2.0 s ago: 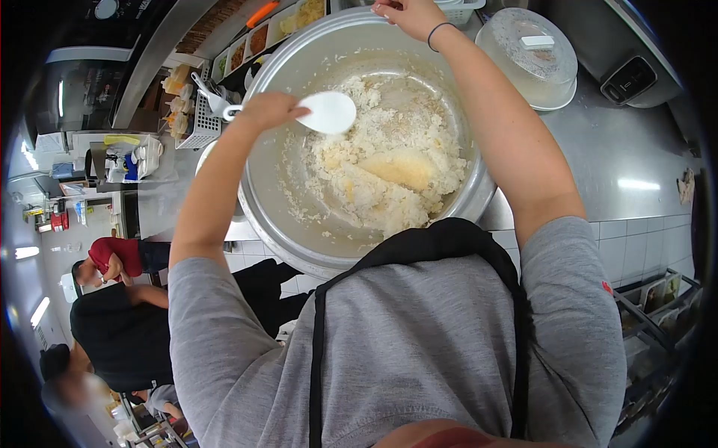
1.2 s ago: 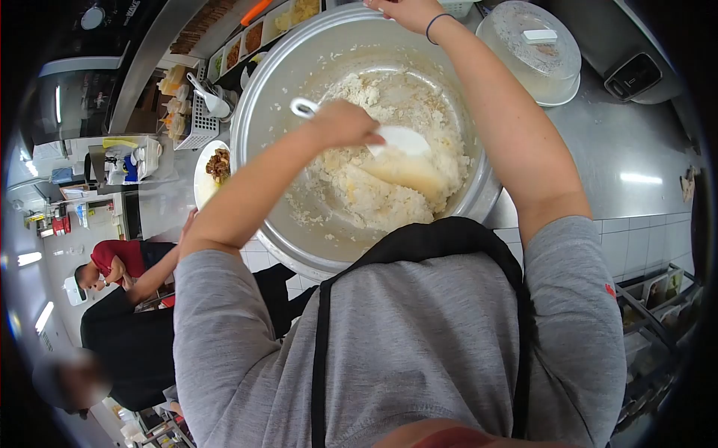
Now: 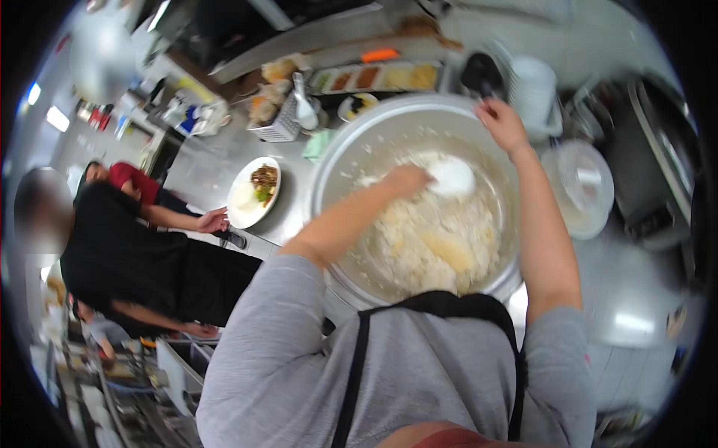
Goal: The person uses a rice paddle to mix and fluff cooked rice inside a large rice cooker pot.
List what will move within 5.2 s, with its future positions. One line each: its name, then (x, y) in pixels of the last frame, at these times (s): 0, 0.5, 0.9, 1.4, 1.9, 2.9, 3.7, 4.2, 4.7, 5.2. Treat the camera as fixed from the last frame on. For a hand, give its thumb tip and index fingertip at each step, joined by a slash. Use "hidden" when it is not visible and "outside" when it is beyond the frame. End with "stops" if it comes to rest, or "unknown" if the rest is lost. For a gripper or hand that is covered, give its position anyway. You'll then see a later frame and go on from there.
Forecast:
white plastic rice paddle: (435, 179) (401, 162) (378, 185) (417, 158) (415, 121) (448, 222) (452, 215) (404, 178) (409, 153) (364, 219)
large metal rice cooker pot: (417, 204) (416, 206) (417, 208) (412, 208) (411, 216) (423, 211) (421, 215) (424, 215) stops
left hand: (436, 184)/(425, 183) (405, 168)/(388, 162) (385, 196)/(371, 189) (406, 159)/(404, 159) (423, 149)/(416, 134) (349, 152)/(332, 141) (353, 152)/(335, 143) stops
right hand: (474, 110)/(479, 112) (474, 116)/(474, 120) (469, 127)/(468, 129) (473, 121)/(472, 125) (415, 135)/(414, 146) (446, 231)/(457, 216) (450, 224)/(464, 209) (401, 174)/(413, 170) (404, 156)/(412, 152) (364, 225)/(363, 222)

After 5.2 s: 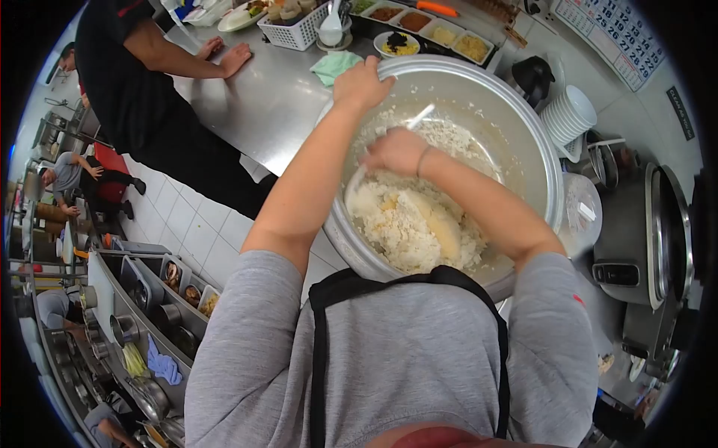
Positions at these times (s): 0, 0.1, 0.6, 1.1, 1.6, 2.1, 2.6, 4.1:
white plastic rice paddle: (376, 160) (384, 174) (455, 119) (426, 116) (443, 114) (437, 108) (440, 106) (457, 115)
right hand: (375, 167)/(372, 163) (389, 173)/(387, 166) (467, 127)/(460, 115) (440, 121)/(436, 117) (454, 117)/(445, 106) (447, 113)/(448, 112) (443, 112)/(438, 109) (463, 118)/(468, 120)

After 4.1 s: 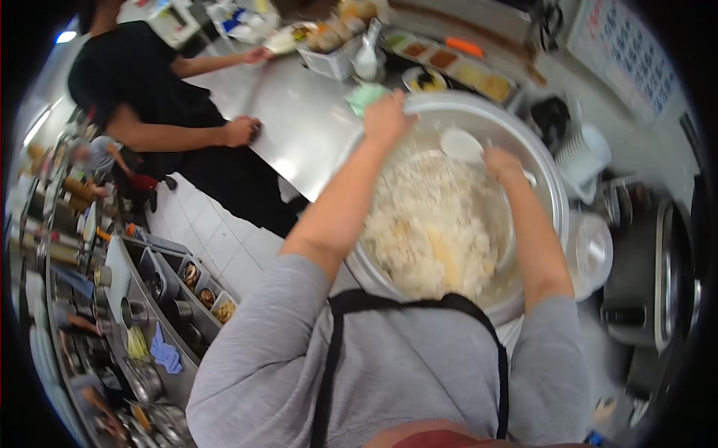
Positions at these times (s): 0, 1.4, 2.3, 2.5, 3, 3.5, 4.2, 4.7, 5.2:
white plastic rice paddle: (477, 153) (409, 193) (458, 143) (422, 170) (504, 158) (470, 164) (501, 183) (483, 166) (511, 164)
left hand: (417, 119)/(401, 100) (418, 116)/(397, 99) (422, 116)/(403, 100) (424, 116)/(404, 100) (424, 116)/(404, 98) (423, 118)/(405, 98) (424, 116)/(406, 95) (429, 117)/(411, 95) (431, 117)/(415, 94)
right hand: (482, 156)/(487, 158) (404, 199)/(420, 187) (457, 147)/(459, 144) (424, 175)/(432, 172) (508, 164)/(512, 163) (468, 163)/(480, 164) (501, 191)/(510, 181) (483, 168)/(496, 163) (514, 166)/(518, 162)

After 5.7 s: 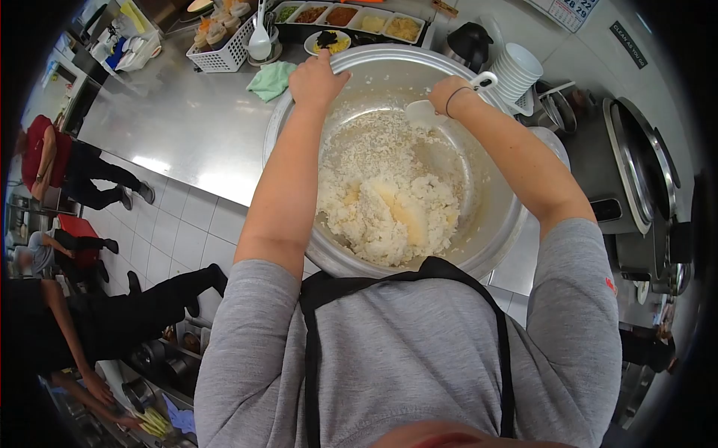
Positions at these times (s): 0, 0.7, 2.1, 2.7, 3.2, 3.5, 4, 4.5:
white plastic rice paddle: (438, 105) (428, 120) (425, 223) (395, 195) (480, 199) (424, 217) (438, 201) (424, 201)
right hand: (442, 113)/(444, 104) (433, 123)/(440, 117) (446, 222)/(461, 222) (421, 194)/(410, 212) (516, 188)/(526, 197) (460, 206)/(466, 220) (480, 185)/(490, 194) (465, 197)/(464, 203)

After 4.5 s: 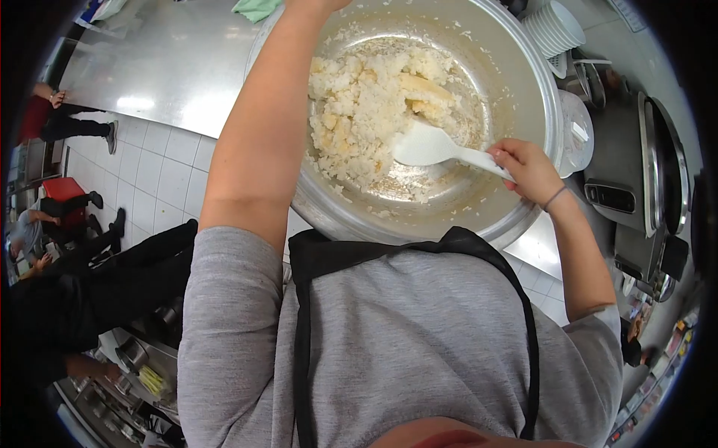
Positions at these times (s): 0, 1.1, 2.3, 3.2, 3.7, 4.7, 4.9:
white plastic rice paddle: (444, 149) (464, 140) (423, 150) (412, 180) (356, 145) (515, 140) (400, 168)
large metal rice cooker pot: (406, 114) (407, 115) (415, 96) (403, 112) (413, 111) stops
right hand: (495, 154)/(491, 160) (511, 144)/(505, 140) (475, 157)/(457, 139) (451, 174)/(428, 169) (413, 156)/(391, 145) (531, 122)/(534, 118) (437, 158)/(441, 158)

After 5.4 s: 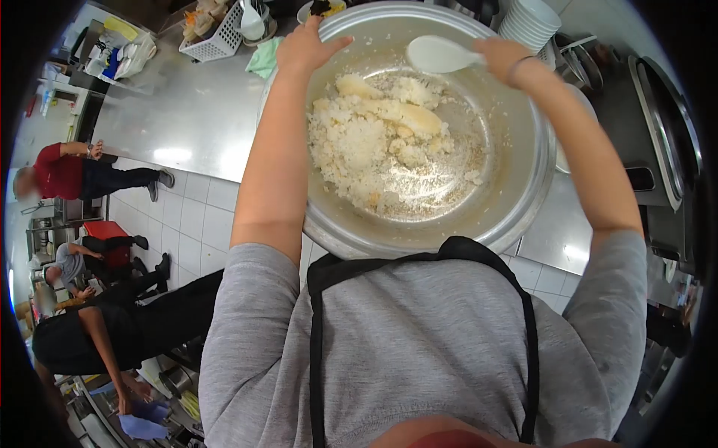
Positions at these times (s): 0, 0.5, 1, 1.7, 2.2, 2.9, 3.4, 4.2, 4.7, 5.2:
white plastic rice paddle: (458, 56) (437, 42) (409, 45) (446, 57) (378, 61) (382, 80) (398, 94) (389, 120) (437, 50) (450, 54)
large metal rice cooker pot: (409, 132) (410, 127) (403, 124) (409, 126) (403, 124) (394, 127) (398, 127) (407, 123) stops
left hand: (353, 42)/(316, 19) (333, 17)/(308, 22) (346, 22)/(312, 23) (348, 30)/(309, 20) (348, 31)/(308, 18) stops
right hand: (484, 60)/(477, 50) (445, 51)/(440, 44) (423, 48)/(423, 48) (452, 61)/(460, 64) (385, 62)/(387, 64) (392, 77)/(404, 74) (402, 90)/(413, 90) (391, 119)/(404, 114) (438, 54)/(440, 51) (449, 63)/(450, 64)

